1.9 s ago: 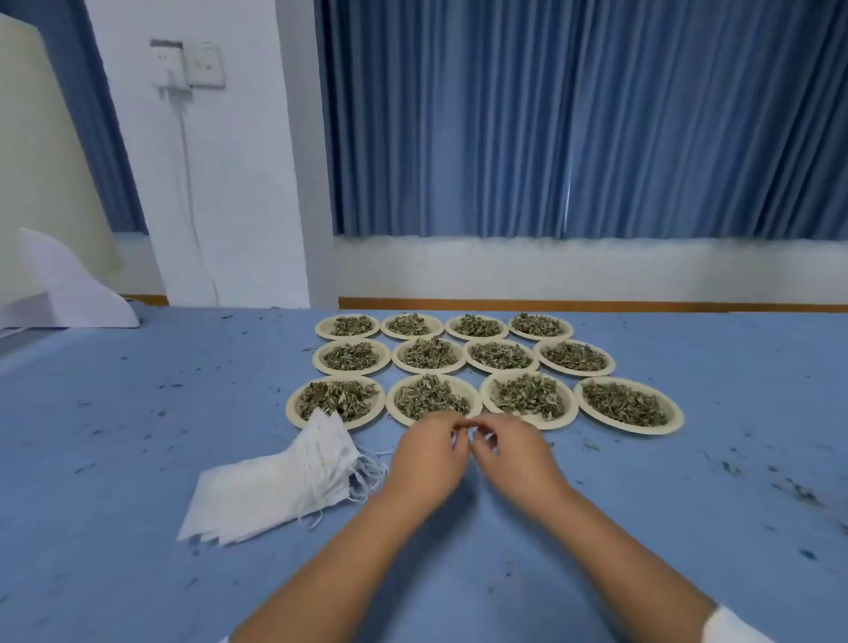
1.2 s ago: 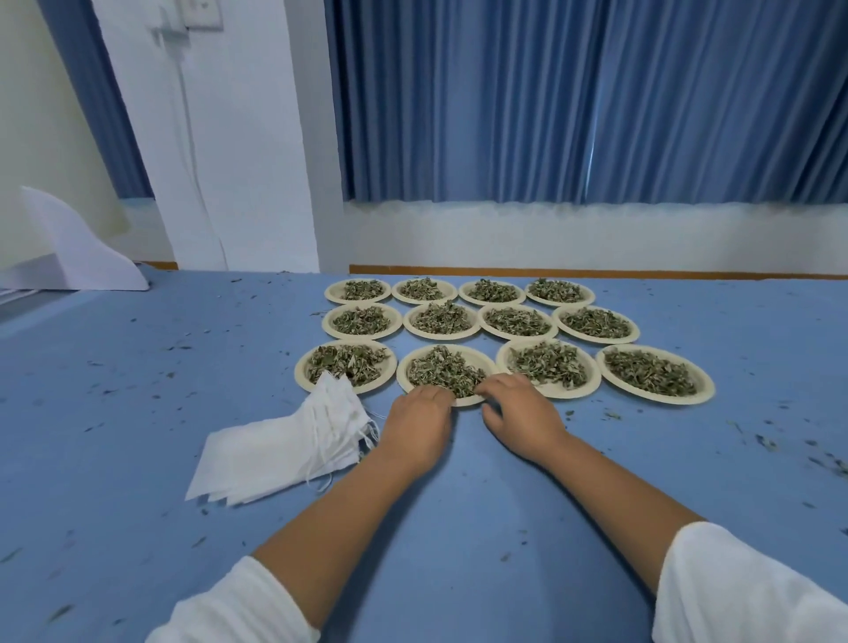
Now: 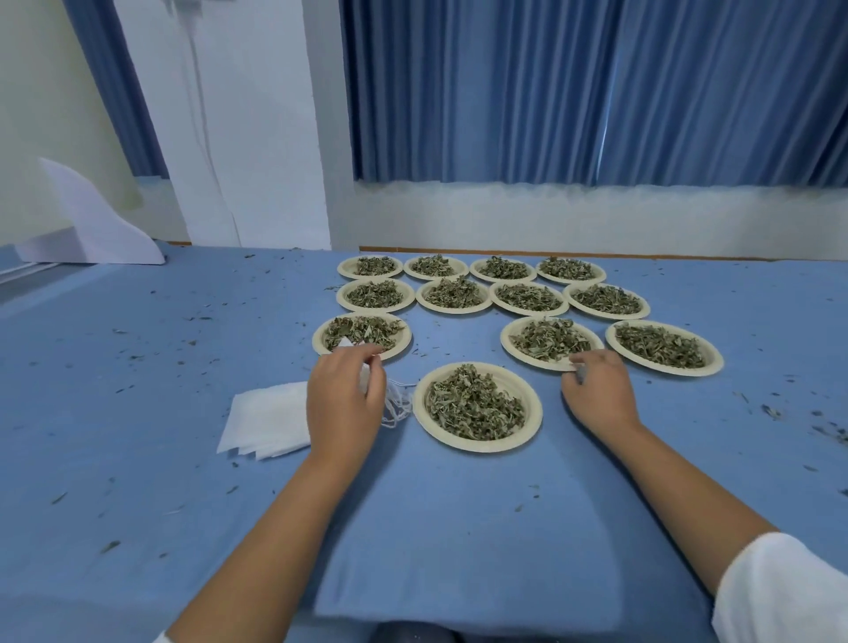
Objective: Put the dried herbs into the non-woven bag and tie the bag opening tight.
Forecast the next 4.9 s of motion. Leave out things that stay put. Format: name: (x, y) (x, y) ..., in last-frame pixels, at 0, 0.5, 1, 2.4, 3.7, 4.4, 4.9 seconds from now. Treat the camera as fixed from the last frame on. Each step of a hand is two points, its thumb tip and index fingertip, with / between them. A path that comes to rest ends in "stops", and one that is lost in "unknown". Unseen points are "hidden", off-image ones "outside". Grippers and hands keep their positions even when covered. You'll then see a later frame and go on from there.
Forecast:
white non-woven drawstring bag: (299, 411) (327, 397) (322, 393) (422, 341) (441, 368) stops
clump of dried herbs: hidden hidden hidden (465, 383) (465, 355) (464, 358) (462, 362)
left hand: (374, 361)/(377, 349) (343, 383)/(331, 392) (330, 352)/(316, 365) (415, 315)/(424, 314) (440, 346)/(453, 348) (453, 344)/(462, 348) (455, 339)/(463, 341)
right hand: (573, 373)/(574, 360) (469, 345)/(460, 342) (465, 358)/(455, 355) (436, 389)/(432, 373) (455, 362)/(465, 343) (459, 360)/(470, 346) (461, 355)/(460, 345)

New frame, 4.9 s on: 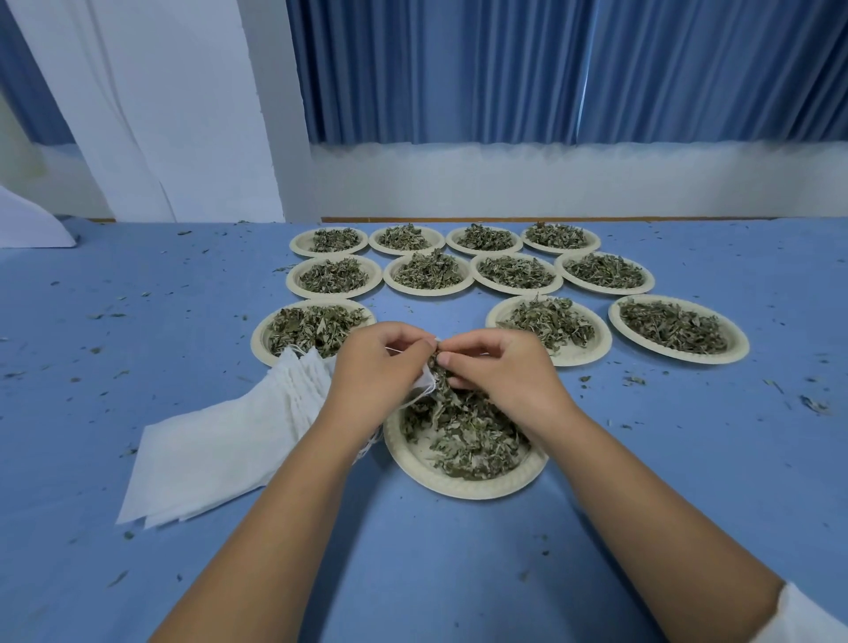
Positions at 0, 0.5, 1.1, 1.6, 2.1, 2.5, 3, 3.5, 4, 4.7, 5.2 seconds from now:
white non-woven drawstring bag: (419, 381) (436, 373) (412, 367) (424, 374) (428, 374) (436, 369) (447, 381) (444, 378) (420, 364) (415, 363) (428, 374)
clump of dried herbs: (440, 367) (448, 378) (429, 356) (442, 356) (436, 357) (439, 348) (440, 362) (441, 375) (420, 357) (417, 357) hidden
clump of dried herbs: hidden hidden hidden hidden hidden hidden hidden hidden (468, 395) (469, 372) (451, 336)
left hand: (430, 338)/(441, 341) (444, 350)/(454, 351) (407, 330)/(417, 334) (422, 342)/(430, 342) (425, 339)/(436, 340) (429, 334)/(442, 338) (447, 357)/(455, 354) (443, 347)/(447, 347) (407, 327)/(414, 333) (406, 327)/(405, 327) (423, 336)/(433, 345)
right hand: (439, 358)/(436, 345) (443, 363)/(446, 359) (417, 383)/(451, 364) (458, 355)/(446, 335) (437, 362)/(432, 356) (437, 352)/(458, 333) (446, 369)/(461, 362) (442, 360)/(457, 359) (454, 400)/(452, 378) (457, 368)/(464, 357) (455, 333)/(459, 324)

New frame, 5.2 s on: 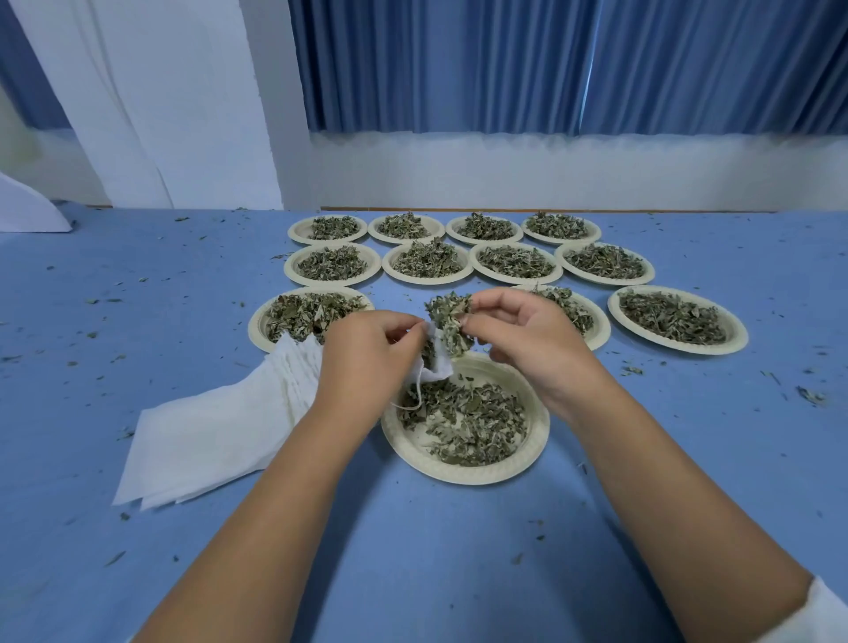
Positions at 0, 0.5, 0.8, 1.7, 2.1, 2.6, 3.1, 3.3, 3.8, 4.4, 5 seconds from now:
clump of dried herbs: (449, 322) (446, 345) (442, 350) (452, 372) (429, 334) (437, 343) (437, 348) (438, 348) (438, 344) (427, 338) (432, 341)
left hand: (421, 322)/(431, 331) (432, 330)/(445, 340) (426, 331)/(441, 336) (449, 342)/(460, 349) (418, 311)/(429, 322) (422, 317)/(435, 327) (429, 323)/(440, 330) (426, 321)/(438, 327) (429, 325)/(442, 334) (414, 313)/(424, 320) (423, 319)/(434, 324)
right hand: (454, 319)/(457, 310) (447, 362)/(444, 359) (444, 330)/(447, 363) (442, 358)/(449, 352) (422, 356)/(452, 334) (450, 345)/(451, 334) (442, 346)/(437, 339) (444, 346)/(439, 335) (453, 342)/(440, 341) (428, 365)/(433, 363) (435, 352)/(441, 355)

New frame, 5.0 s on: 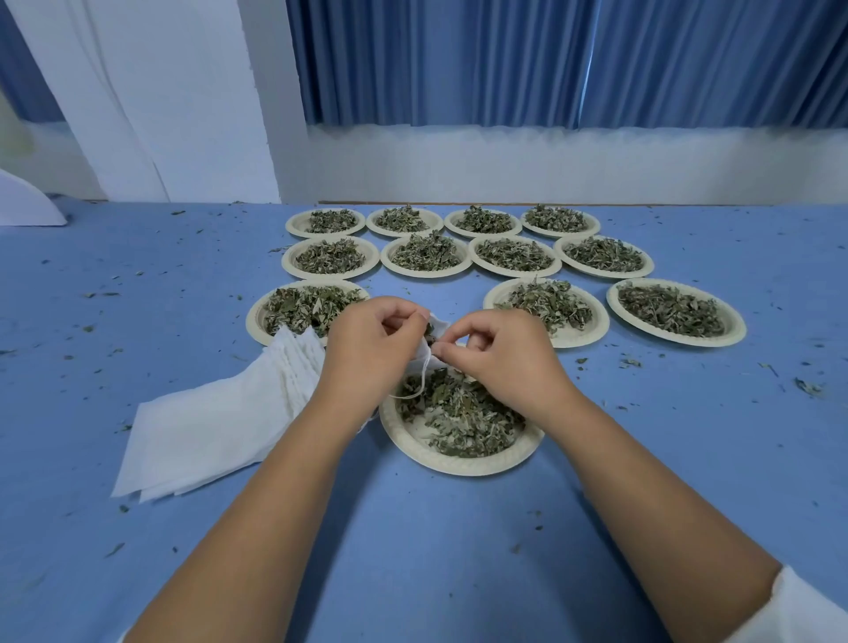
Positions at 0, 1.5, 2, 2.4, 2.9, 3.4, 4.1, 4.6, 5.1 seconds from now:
white non-woven drawstring bag: (424, 349) (427, 352) (417, 340) (421, 343) (417, 342) (422, 354) (427, 360) (426, 352) (455, 371)
clump of dried herbs: hidden hidden (469, 403) (466, 388) (469, 346) (448, 317) (451, 347) (438, 340) (444, 352)
left hand: (422, 312)/(433, 317) (423, 318)/(439, 321) (402, 303)/(414, 314) (411, 308)/(421, 319) (411, 314)/(418, 320) (419, 316)/(427, 326) (427, 323)/(440, 329) (429, 320)/(440, 325) (462, 344)/(469, 352)
right hand: (434, 344)/(440, 348) (430, 345)/(438, 357) (454, 428)/(447, 382) (443, 401)/(440, 382) (447, 349)/(454, 328) (445, 308)/(463, 292) (440, 353)/(431, 335) (434, 344)/(448, 321) (461, 364)/(451, 356)

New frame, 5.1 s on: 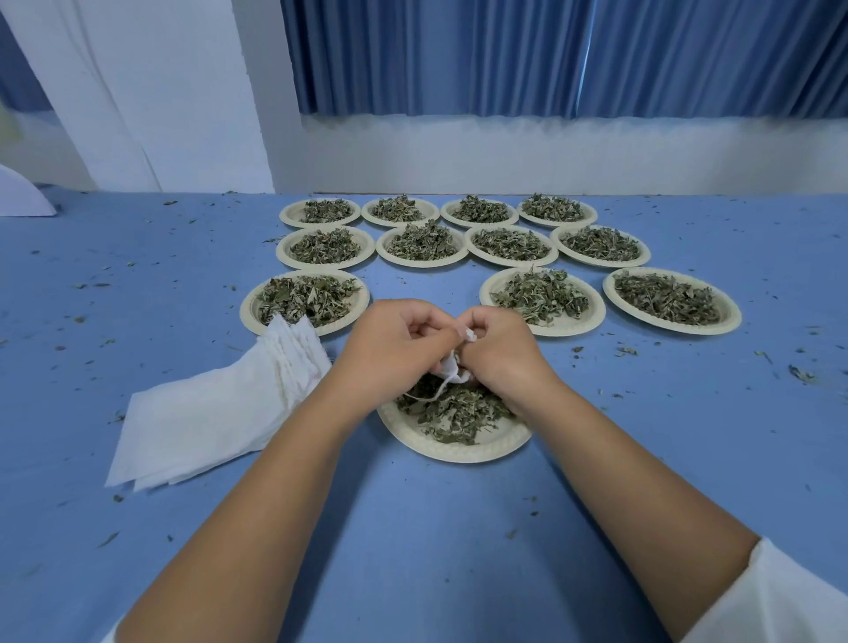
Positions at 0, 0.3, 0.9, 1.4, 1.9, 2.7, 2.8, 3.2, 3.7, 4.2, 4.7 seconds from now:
white non-woven drawstring bag: (450, 359) (430, 341) (430, 341) (431, 342) (447, 362) (415, 324) (417, 326) (396, 326) (399, 324) (374, 313) (410, 334)
clump of dried herbs: (440, 341) (444, 348) (440, 346) hidden hidden hidden (421, 320) (392, 317) (393, 315) (374, 302) hidden
clump of dried herbs: hidden hidden hidden hidden hidden hidden hidden (440, 391) (435, 389) (452, 369) (465, 331)
left hand: (458, 332)/(465, 340) (425, 315)/(444, 317) (424, 313)/(438, 317) (429, 313)/(443, 319) (457, 328)/(462, 337) (405, 289)/(415, 292) (405, 293)/(415, 295) (382, 285)/(394, 287) (387, 286)/(401, 292) (351, 272)/(366, 275) (411, 302)/(410, 302)
right hand: (457, 353)/(446, 345) (431, 332)/(429, 331) (425, 339)/(430, 333) (427, 339)/(432, 338) (445, 352)/(429, 320) (424, 316)/(430, 309) (426, 322)/(429, 313) (430, 389)/(412, 357) (410, 405)/(400, 385) (432, 369)/(430, 343) (449, 333)/(453, 310)

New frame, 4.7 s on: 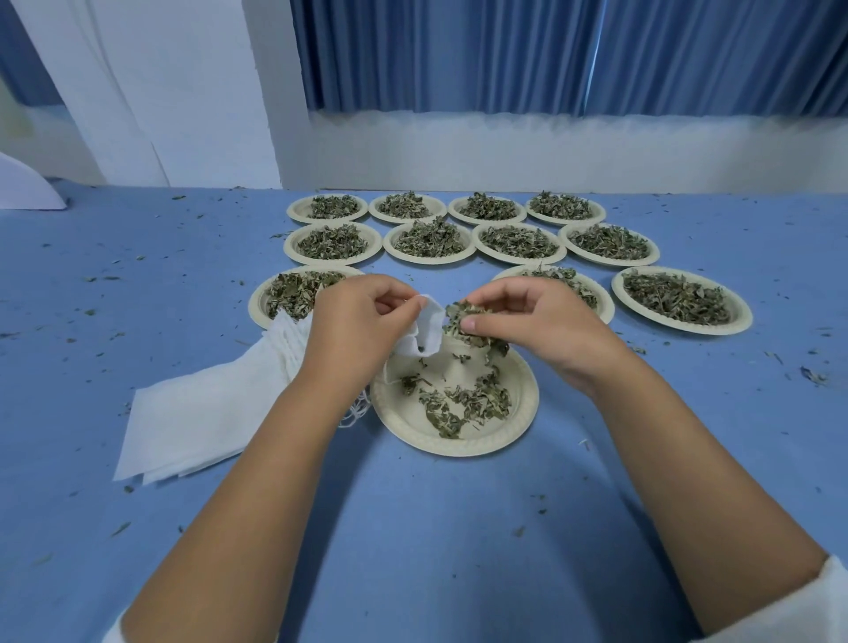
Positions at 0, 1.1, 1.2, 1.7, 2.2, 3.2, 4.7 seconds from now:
white non-woven drawstring bag: (419, 330) (426, 347) (427, 346) (432, 342) (441, 341) (445, 334) (426, 321)
clump of dried herbs: (474, 327) (449, 333) (455, 330) (451, 335) (461, 346) (451, 321) (429, 311)
left hand: (420, 299)/(419, 298) (432, 308)/(441, 314) (432, 306)/(440, 312) (430, 306)/(441, 309) (442, 310)/(447, 311) (437, 296)/(445, 300) (421, 280)/(429, 284)
right hand: (458, 329)/(463, 307) (447, 336)/(435, 313) (449, 335)/(438, 306) (451, 322)/(443, 319) (442, 328)/(462, 312) (458, 333)/(439, 325) (432, 321)/(428, 323)

